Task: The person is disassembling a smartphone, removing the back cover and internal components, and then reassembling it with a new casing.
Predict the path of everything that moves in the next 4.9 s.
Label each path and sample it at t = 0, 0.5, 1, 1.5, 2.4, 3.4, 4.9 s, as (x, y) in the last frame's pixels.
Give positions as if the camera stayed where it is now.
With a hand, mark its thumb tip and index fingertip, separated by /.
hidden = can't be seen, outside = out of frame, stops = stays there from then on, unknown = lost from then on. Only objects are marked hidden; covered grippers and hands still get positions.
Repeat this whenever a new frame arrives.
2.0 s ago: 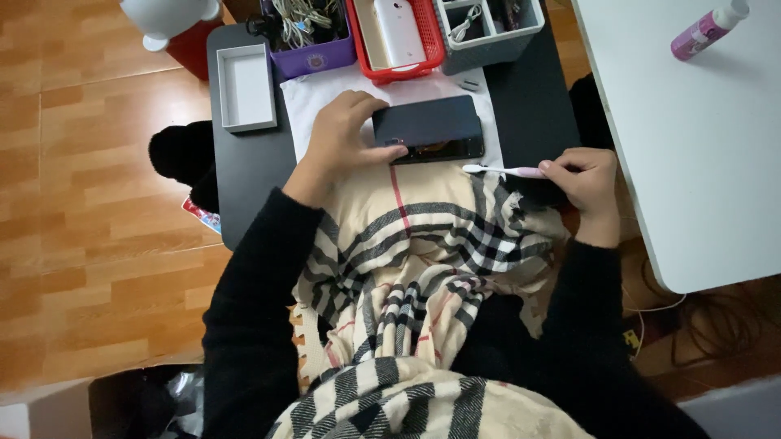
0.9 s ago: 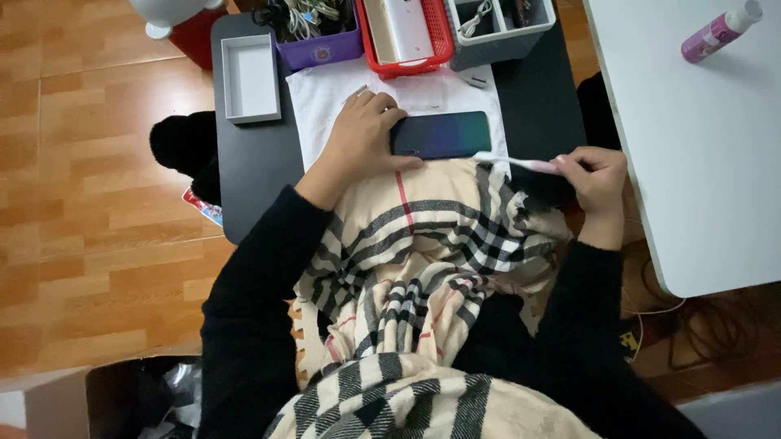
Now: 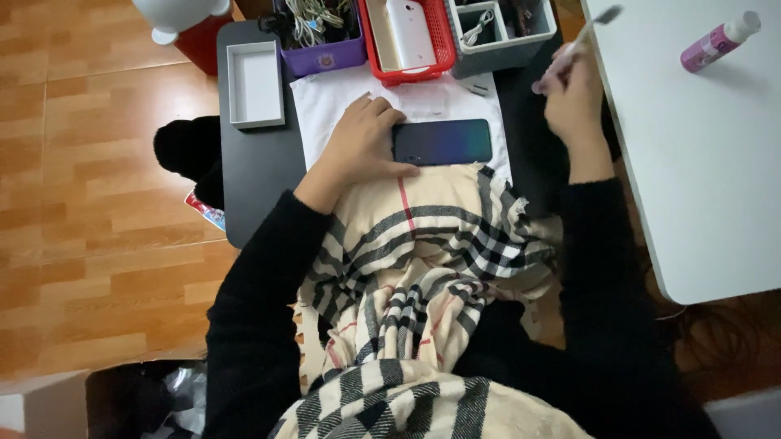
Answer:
iridescent dark blue smartphone: (442, 141) (439, 141) (439, 136) (425, 121) (318, 89) (342, 97) hidden
white smartphone body: (411, 32) (411, 32) (411, 32) (411, 32) (400, 10) outside hidden
left hand: (417, 174)/(403, 123) (417, 175)/(399, 126) (413, 167)/(403, 112) (399, 115)/(393, 78) (265, 52)/(284, 69) (297, 52)/(311, 67) (388, 19)/(409, 47)
right hand: (548, 76)/(553, 56) (581, 79)/(612, 41) (433, 123)/(431, 111) (434, 105)/(427, 116) (379, 31)/(385, 0) (411, 17)/(411, 5) unknown

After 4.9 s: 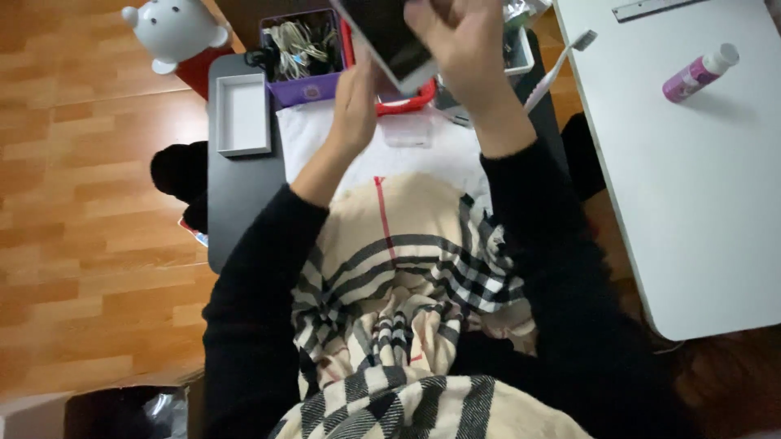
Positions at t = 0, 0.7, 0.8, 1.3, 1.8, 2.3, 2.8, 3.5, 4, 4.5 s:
white smartphone body: hidden (380, 123) (382, 126) (383, 135) (377, 139) (365, 128) (357, 125) (349, 114) stops
left hand: (365, 54)/(388, 79) (381, 120)/(346, 64) (382, 124)/(353, 67) (380, 140)/(366, 78) (385, 133)/(367, 79) (382, 128)/(339, 74) (368, 115)/(324, 71) (354, 109)/(318, 73) (348, 101)/(337, 84) (351, 105)/(360, 95)

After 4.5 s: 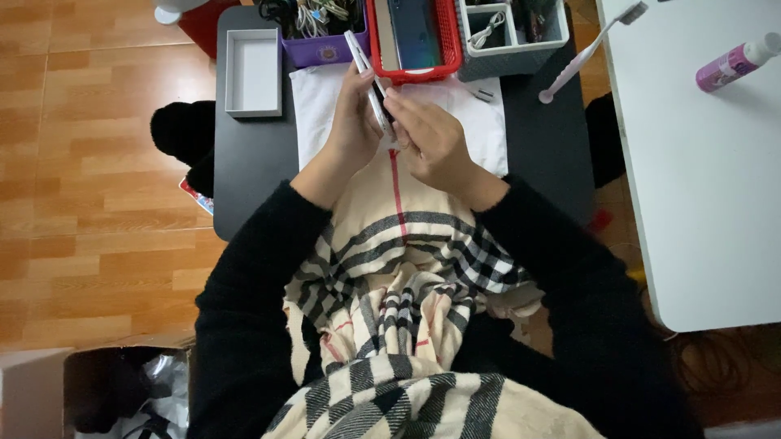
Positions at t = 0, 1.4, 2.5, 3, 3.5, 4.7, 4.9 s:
white smartphone body: (369, 85) (375, 90) (372, 99) (365, 99) (384, 105) (389, 96) (396, 102)
white phone back cover: hidden (383, 79) (379, 86) (378, 83) (381, 88) (456, 32) (459, 33)
left hand: (374, 72)/(383, 62) (405, 94)/(393, 64) (402, 101)/(399, 78) (387, 100)/(389, 75) (396, 106)/(414, 95) (388, 111)/(415, 93) (392, 118)/(422, 93)
right hand: (397, 122)/(387, 101) (424, 104)/(407, 90) (400, 124)/(401, 95) (398, 126)/(393, 89) (403, 129)/(400, 93) (501, 44)/(478, 56) (499, 41)/(487, 30)

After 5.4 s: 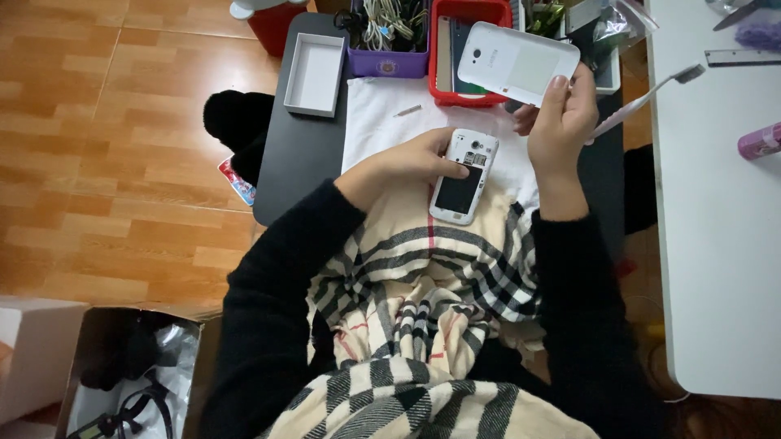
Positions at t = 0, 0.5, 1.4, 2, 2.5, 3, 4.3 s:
white smartphone body: (464, 176) (451, 185) stops
white phone back cover: (519, 66) (491, 75) (287, 26) (318, 83) (318, 80) (324, 63) (326, 72)
left hand: (464, 174)/(477, 148) (464, 153)/(428, 151) (257, 23)/(265, 27) (291, 68)/(294, 59) (291, 71)/(292, 64) (301, 41)/(294, 49) (441, 206)/(446, 146)
right hand: (560, 77)/(546, 70) (532, 85)/(519, 87) (453, 131)/(447, 123) (458, 133)/(450, 126) (463, 132)/(453, 123) (462, 145)/(474, 156) (449, 173)/(460, 150)

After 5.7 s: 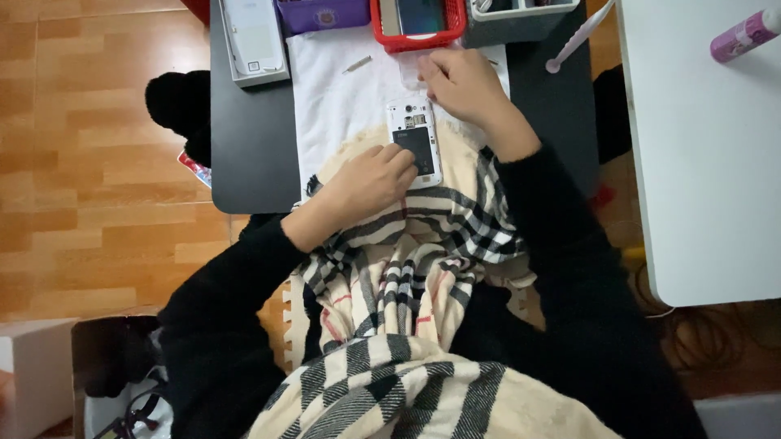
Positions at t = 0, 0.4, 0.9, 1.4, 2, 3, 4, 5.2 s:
black phone battery: (415, 150) (415, 150) (415, 151) (416, 150) (411, 141) (403, 120) (272, 67) (307, 51)
left hand: (408, 177)/(402, 177) (408, 172)/(400, 171) (406, 167)/(386, 178) (399, 173)/(389, 177) (407, 178)/(408, 174) (391, 133)/(410, 130) (246, 57)/(247, 49) (325, 76)/(326, 60)
right hand: (422, 60)/(430, 89) (421, 66)/(434, 92) (420, 67)/(434, 93) (420, 67)/(433, 93) (406, 84)/(425, 102) (406, 79)/(411, 94) (408, 80)/(418, 94) (412, 88)/(423, 104)

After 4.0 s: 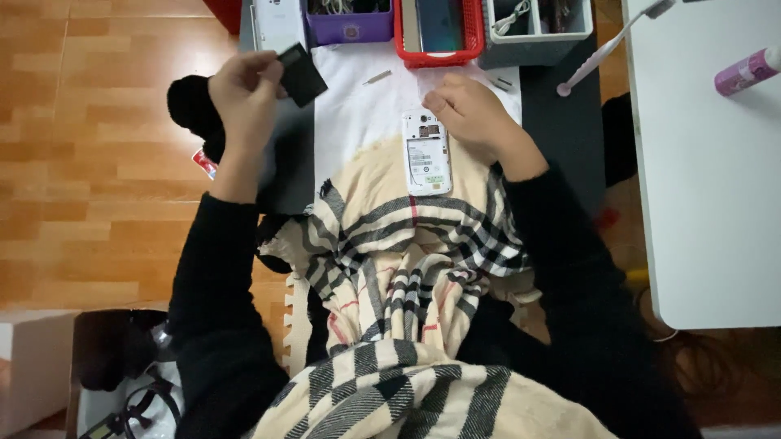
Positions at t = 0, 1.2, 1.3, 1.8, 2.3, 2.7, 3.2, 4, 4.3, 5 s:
white smartphone body: (427, 152) (427, 152) (427, 152) (427, 152) (427, 152) (427, 152) (427, 151) (437, 161) stops
black phone battery: (300, 74) (333, 61) (333, 57) (334, 65) stops
small metal screwdriver bit: (378, 77) (378, 77) (378, 77) (382, 72) (427, 114) (461, 112) (492, 131) stops
left hand: (275, 64)/(276, 56) (346, 86)/(349, 71) (353, 86)/(356, 71) (363, 74)/(376, 66) (423, 123)/(418, 118) (432, 172)/(426, 137) (431, 190)/(431, 182) (432, 202)/(430, 194) (427, 199)/(434, 186) (449, 201)/(434, 142)
right hand: (427, 95)/(434, 109) (429, 102)/(439, 119) (431, 96)/(442, 115) (437, 86)/(446, 110) (423, 103)/(425, 113) (462, 110)/(458, 108) (508, 122)/(507, 116) (468, 133)/(456, 148) (477, 133)/(464, 149) (457, 144)/(450, 153)

